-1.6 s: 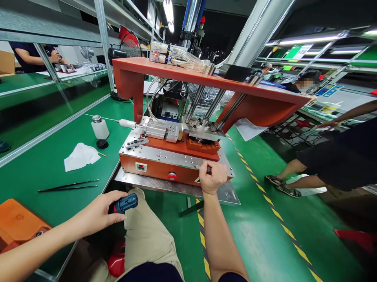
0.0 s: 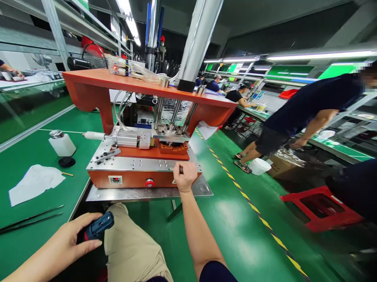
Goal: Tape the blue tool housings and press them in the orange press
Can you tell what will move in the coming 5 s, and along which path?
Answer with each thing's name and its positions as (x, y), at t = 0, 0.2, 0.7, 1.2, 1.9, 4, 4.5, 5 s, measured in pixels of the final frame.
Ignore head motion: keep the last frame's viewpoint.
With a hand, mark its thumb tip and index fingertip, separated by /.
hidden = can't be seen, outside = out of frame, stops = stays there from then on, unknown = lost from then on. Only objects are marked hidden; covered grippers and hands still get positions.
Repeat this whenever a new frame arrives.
blue tool housing: (98, 226) (100, 226) (100, 226) (109, 209) (175, 139) hidden hidden hidden
blue tool housing: hidden hidden hidden (171, 141) (214, 158) hidden hidden hidden
left hand: (100, 238)/(104, 217) (100, 239)/(105, 217) (99, 239)/(106, 218) (109, 218)/(114, 197) (173, 143)/(174, 137) unknown
right hand: (179, 164)/(177, 166) (178, 164)/(177, 166) (177, 164)/(176, 166) (175, 145)/(172, 138) (214, 164)/(217, 156) unknown

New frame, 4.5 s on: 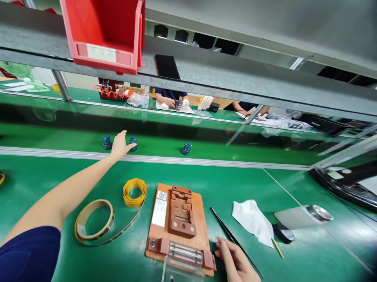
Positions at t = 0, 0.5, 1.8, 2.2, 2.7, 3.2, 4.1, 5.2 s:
blue tool housing: (133, 144) (227, 174) (239, 192) stops
blue tool housing: hidden hidden (192, 198) (182, 207) stops
black tweezers: (234, 239) (234, 239) (234, 239) (234, 239) (224, 226) (225, 234) (225, 234) (193, 179)
yellow label tape roll: (112, 215) (112, 215) (112, 215) (112, 215) (112, 215) (112, 215) (108, 203) (115, 221)
clear hinged jig lid: (183, 271) (183, 271) (183, 271) (183, 271) (195, 253) (186, 230) stops
left hand: (134, 144)/(127, 131) (227, 181)/(226, 173) (202, 194)/(197, 181) (150, 238)/(148, 237) (166, 259)/(180, 237) (166, 209)/(164, 197) (135, 199)/(138, 187) (149, 190)/(140, 186)
right hand: (222, 243)/(218, 240) (224, 242)/(216, 243) (188, 213)/(191, 178) (180, 234)/(177, 191) (228, 228)/(221, 222) (238, 248)/(236, 239) (239, 246)/(235, 240) (188, 184)/(183, 178)

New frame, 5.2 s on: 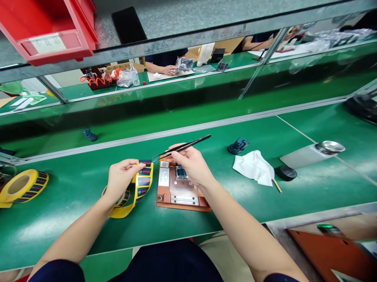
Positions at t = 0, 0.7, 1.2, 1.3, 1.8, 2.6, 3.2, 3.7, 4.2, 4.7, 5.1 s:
black tweezers: (183, 146) (201, 146) (208, 151) (207, 150) (202, 151) (202, 152) (206, 151) (225, 171) (233, 180) stops
clear hinged jig lid: (184, 188) (184, 188) (184, 188) (184, 188) (184, 188) (184, 188) (184, 188) (186, 193) (184, 225) stops
left hand: (144, 164)/(139, 162) (151, 157)/(144, 162) (155, 164)/(152, 158) (170, 188)/(169, 178) (181, 208)/(186, 193) (181, 205)/(187, 191) (182, 204)/(187, 179) (180, 200)/(180, 185) (167, 235)/(184, 234) (169, 226)/(184, 226) (170, 226)/(184, 226)
right hand: (171, 152)/(170, 148) (186, 152)/(188, 150) (196, 157)/(196, 157) (195, 158)/(196, 158) (192, 158)/(193, 158) (192, 158)/(194, 159) (197, 155)/(198, 156) (220, 180)/(220, 177) (201, 185)/(189, 179) (190, 180)/(181, 175) (191, 168)/(188, 162)

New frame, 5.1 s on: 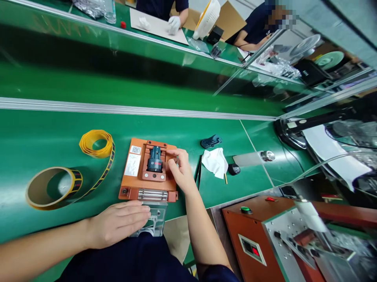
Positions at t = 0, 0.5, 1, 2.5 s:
blue tool housing: (155, 160) (162, 162) (189, 190) (172, 171)
left hand: (133, 222)/(150, 221) (135, 194)/(148, 189) (204, 192)/(197, 166) (190, 161)/(181, 165)
right hand: (168, 158)/(164, 151) (156, 177)/(169, 164) (181, 212)/(198, 189) (170, 185)/(167, 169)

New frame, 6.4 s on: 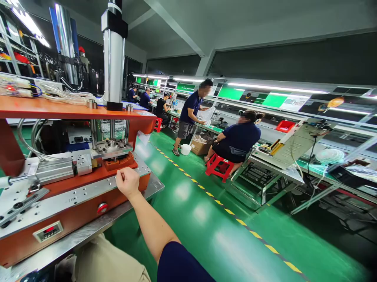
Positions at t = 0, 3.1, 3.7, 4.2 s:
right hand: (118, 171)/(119, 177) (119, 172)/(119, 178) (119, 172)/(119, 179) (119, 159)/(118, 153)

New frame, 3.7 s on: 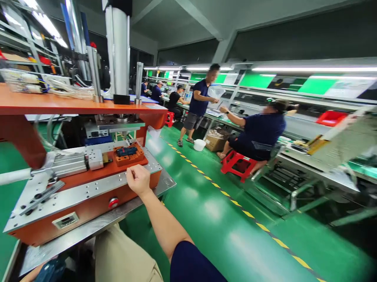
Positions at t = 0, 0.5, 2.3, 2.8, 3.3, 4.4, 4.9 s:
right hand: (130, 169)/(130, 175) (131, 154)/(130, 149) unknown

